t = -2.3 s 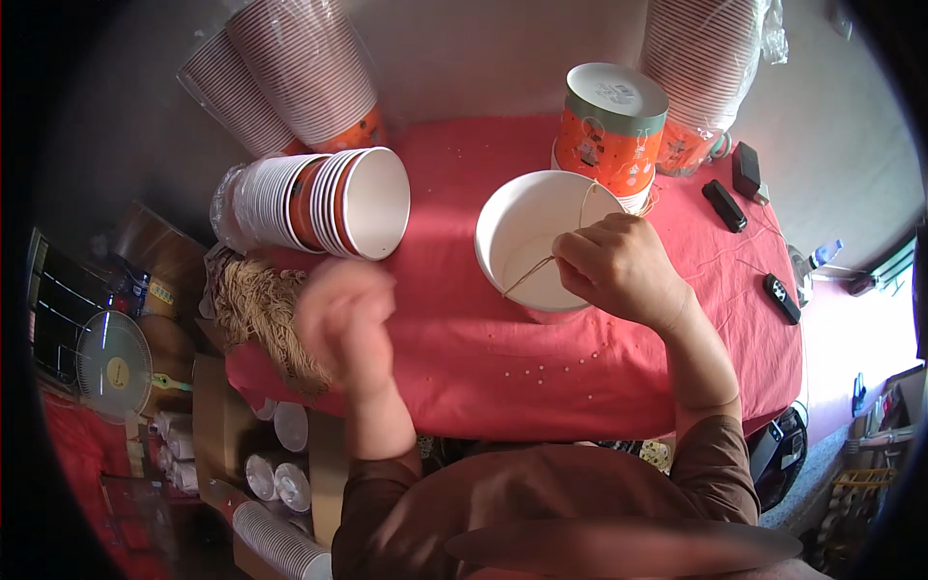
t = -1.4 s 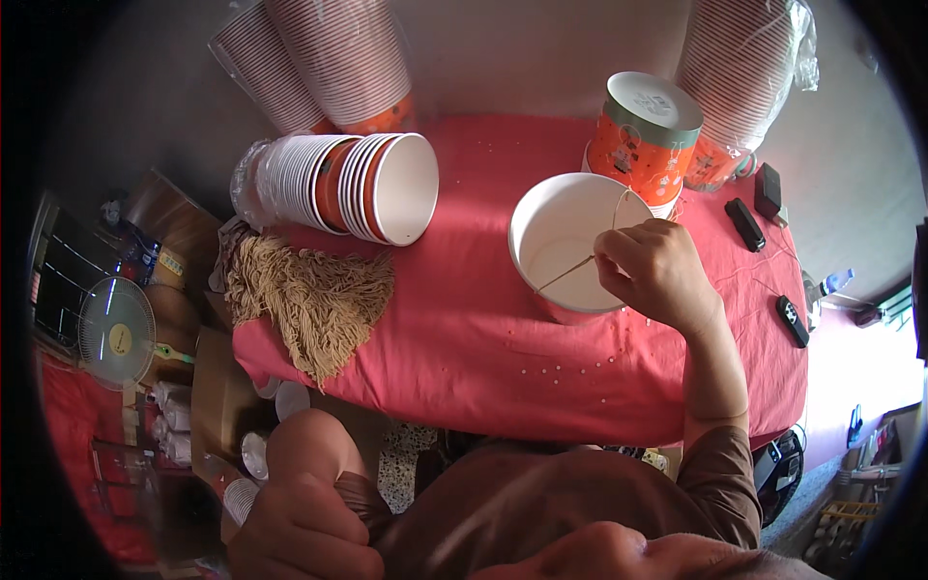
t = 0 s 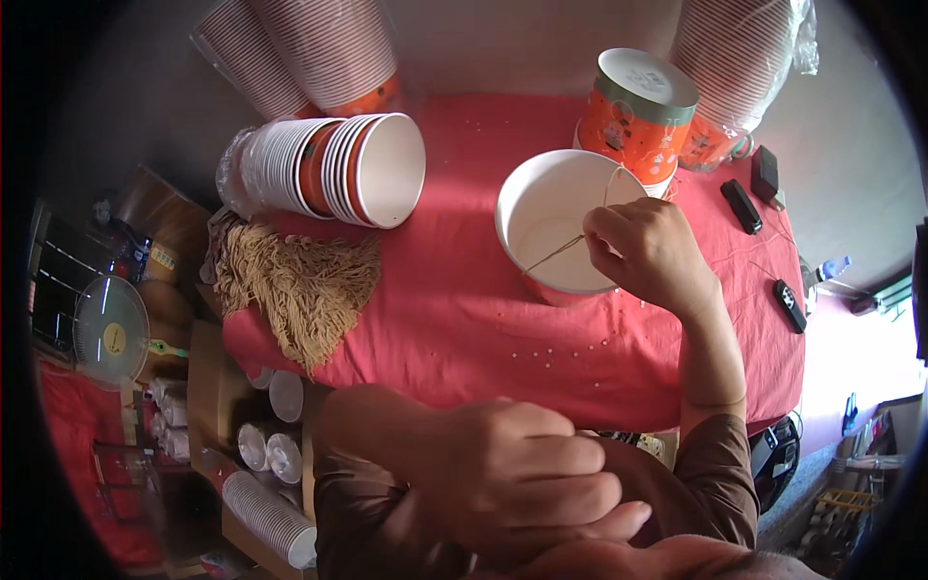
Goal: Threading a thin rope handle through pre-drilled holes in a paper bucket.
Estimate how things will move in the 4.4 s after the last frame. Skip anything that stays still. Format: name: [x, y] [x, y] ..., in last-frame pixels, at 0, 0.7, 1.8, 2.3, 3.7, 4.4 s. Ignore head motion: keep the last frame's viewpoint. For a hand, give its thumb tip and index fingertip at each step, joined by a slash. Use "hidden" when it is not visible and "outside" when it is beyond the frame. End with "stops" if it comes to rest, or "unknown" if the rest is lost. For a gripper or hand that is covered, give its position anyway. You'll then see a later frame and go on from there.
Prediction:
orange paper bucket: [566, 226] [568, 219] [572, 209] [575, 217] [549, 230] [652, 150]
thin tan rope: [576, 239] [604, 262] [599, 237] [618, 207] [580, 219] hidden
left hand: [612, 522]/[648, 517] [516, 264]/[511, 230] [562, 261]/[557, 257] [543, 271]/[537, 269] [498, 213]/[487, 203] [481, 194]/[483, 178]
right hand: [601, 237]/[607, 234] [624, 260]/[628, 255] [618, 238]/[627, 231] [657, 181]/[671, 180] [652, 260]/[660, 228] [751, 115]/[731, 110]

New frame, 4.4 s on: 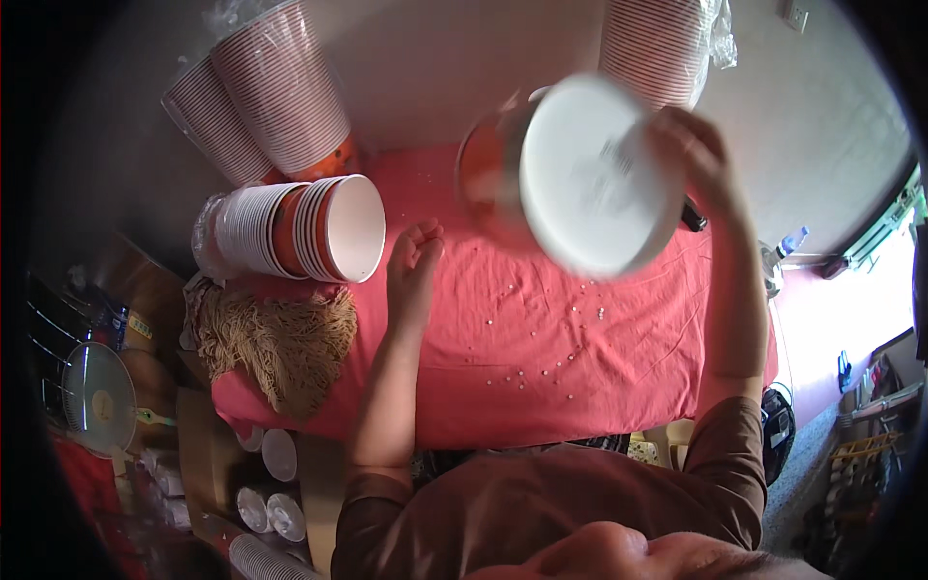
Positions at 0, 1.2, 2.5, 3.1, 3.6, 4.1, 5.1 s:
orange paper bucket: [573, 177] [570, 146] stops
orange paper bucket: [354, 228] [354, 228] [354, 226] [434, 212] [465, 228] [483, 244] [481, 249]
left hand: [434, 241]/[434, 227] [452, 251]/[454, 240] [342, 248]/[333, 250] [387, 245]/[381, 254] [420, 248]/[399, 215] [412, 242]/[406, 217] [321, 329]/[318, 323]
right hand: [658, 123]/[642, 124] [603, 101]/[614, 117] [532, 215]/[528, 202] [473, 270]/[468, 259] [492, 285]/[496, 279] [503, 303]/[506, 296] [498, 303]/[497, 294]

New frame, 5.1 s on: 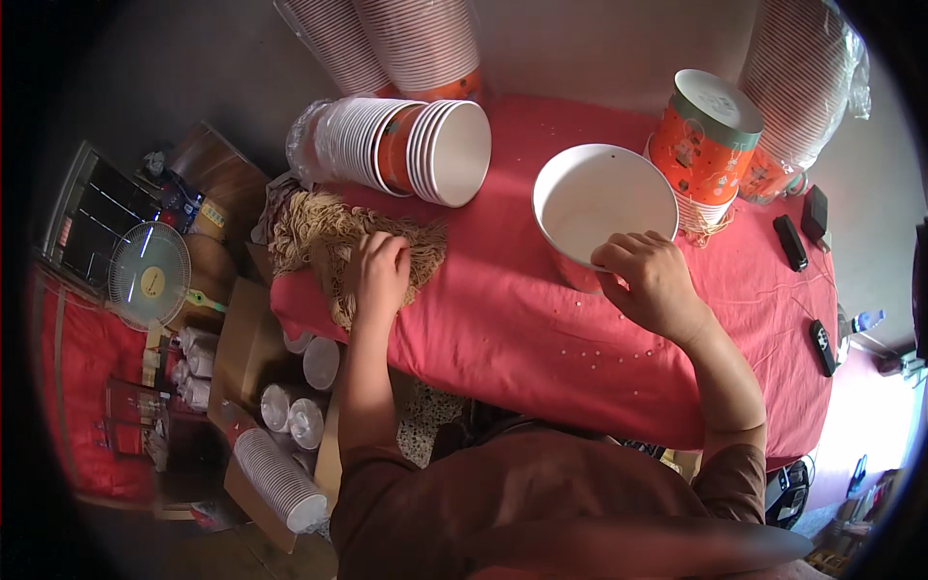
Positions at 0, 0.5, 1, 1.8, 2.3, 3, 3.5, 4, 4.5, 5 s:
orange paper bucket: [602, 215] [602, 214] [604, 214] [654, 230] stops
thin tan rope: hidden hidden hidden [588, 275] [590, 278] [593, 282] [596, 277] [606, 269] [645, 238] [721, 260]
left hand: [406, 250]/[405, 244] [402, 261]/[405, 249] [414, 256]/[412, 253] [595, 275]/[591, 270] [595, 278]/[591, 274] [597, 283]/[594, 280] [598, 281]/[596, 273] [603, 277]/[598, 265] [587, 280]/[578, 262] [569, 282]/[587, 278]
right hand: [602, 275]/[604, 265] [602, 275]/[603, 264] [603, 273]/[605, 264] [629, 263]/[626, 250] [628, 265]/[625, 253] [628, 261]/[624, 251] [627, 257]/[619, 246] [621, 267]/[615, 265] [695, 215]/[690, 207] [900, 249]/[896, 242]

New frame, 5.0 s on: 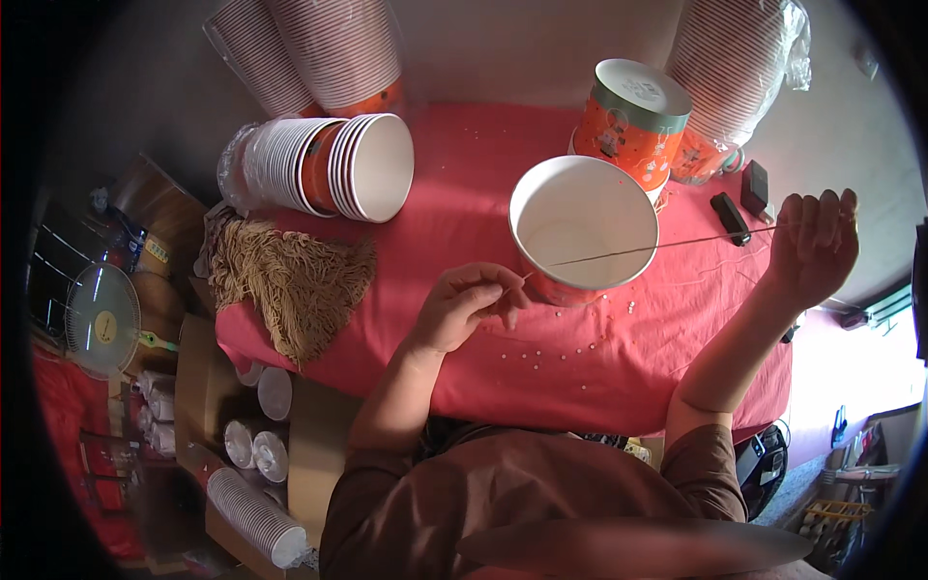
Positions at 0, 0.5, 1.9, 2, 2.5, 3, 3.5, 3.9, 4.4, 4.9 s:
thin tan rope: [652, 248] [568, 270] [550, 232] [547, 231] [569, 228] [556, 260] [554, 258] [547, 254] [547, 255] [540, 251]
left hand: [498, 287]/[517, 281] [513, 261]/[514, 257] [527, 234]/[531, 237] [527, 234]/[531, 237] [531, 247]/[534, 242] [536, 257]/[543, 249] [543, 265]/[543, 253] [539, 256]/[539, 249] [548, 263]/[545, 257] [532, 254]/[535, 249]
right hand: [850, 213]/[845, 207] [608, 263]/[601, 240] [578, 245]/[574, 227] [567, 251]/[567, 232] [597, 228]/[603, 222] [565, 256]/[572, 248] [561, 258]/[567, 248] [563, 253]/[562, 250] [561, 257]/[564, 261] [542, 273]/[550, 254]

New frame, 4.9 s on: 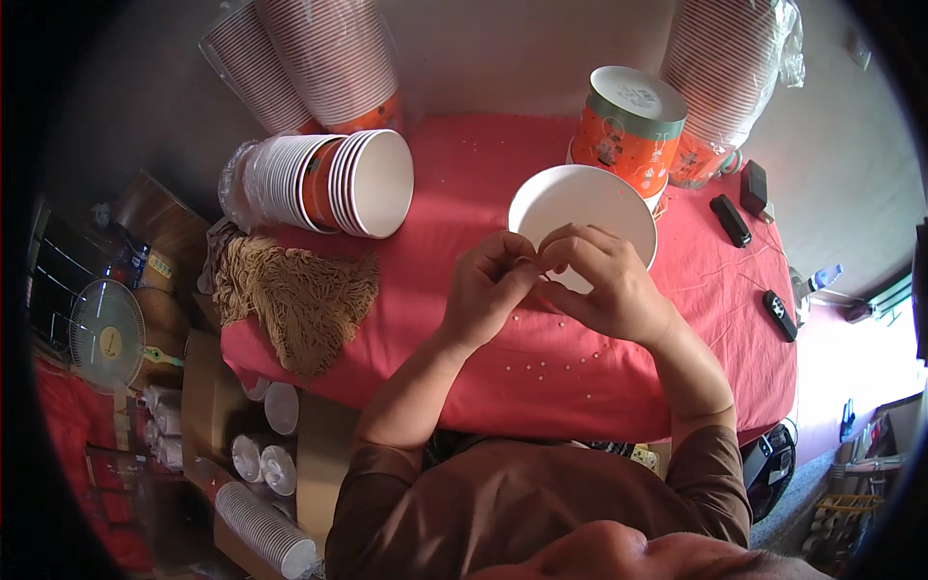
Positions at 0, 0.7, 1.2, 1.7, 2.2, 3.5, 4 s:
left hand: [532, 267]/[535, 261] [529, 259]/[535, 263] [524, 250]/[534, 259] stops
right hand: [543, 286]/[550, 267] [549, 282]/[553, 265] [546, 282]/[551, 262] [545, 283]/[547, 260] [548, 279]/[548, 259] [553, 273]/[554, 261] [555, 268]/[556, 259]

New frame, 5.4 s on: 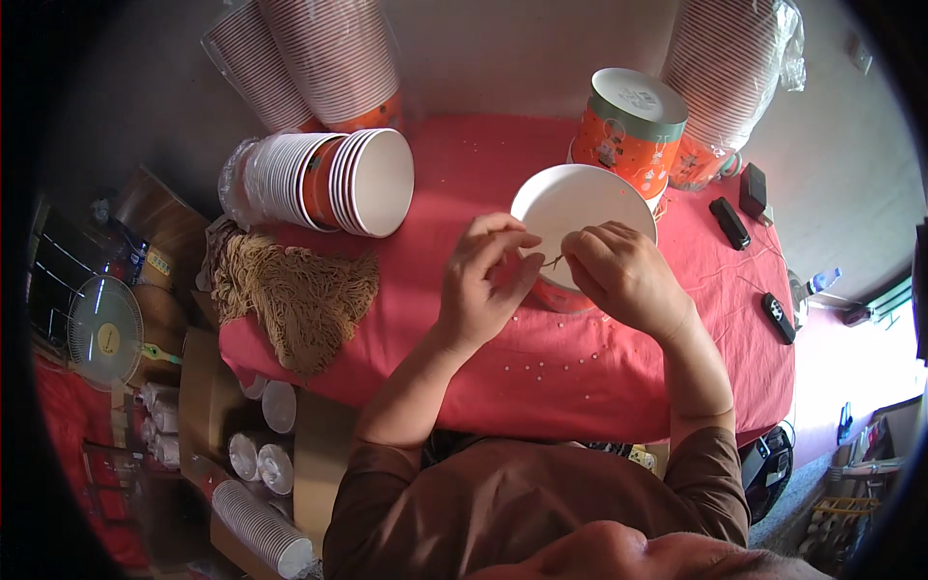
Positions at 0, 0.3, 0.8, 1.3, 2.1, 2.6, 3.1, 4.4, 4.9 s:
orange paper bucket: [580, 232] [580, 232] [580, 232] [580, 232] [589, 232] [543, 229] stops
thin tan rope: [554, 261] [553, 255] [554, 257] [596, 230] [610, 223] [558, 205] [551, 224] [516, 256] [503, 241]
left hand: [538, 259]/[533, 242] [544, 270]/[545, 252] [535, 263]/[533, 261] [532, 273]/[531, 268] [573, 306]/[576, 288] [458, 211]/[455, 203] [587, 335]/[598, 274] [553, 292]/[557, 293] [542, 280]/[544, 280]
right hand: [573, 263]/[574, 250] [560, 281]/[562, 258] [582, 266]/[581, 252] [659, 198]/[665, 194] [676, 185]/[680, 180] [650, 223]/[647, 214] [617, 249]/[610, 234] [588, 272]/[587, 265] [589, 274]/[566, 226]

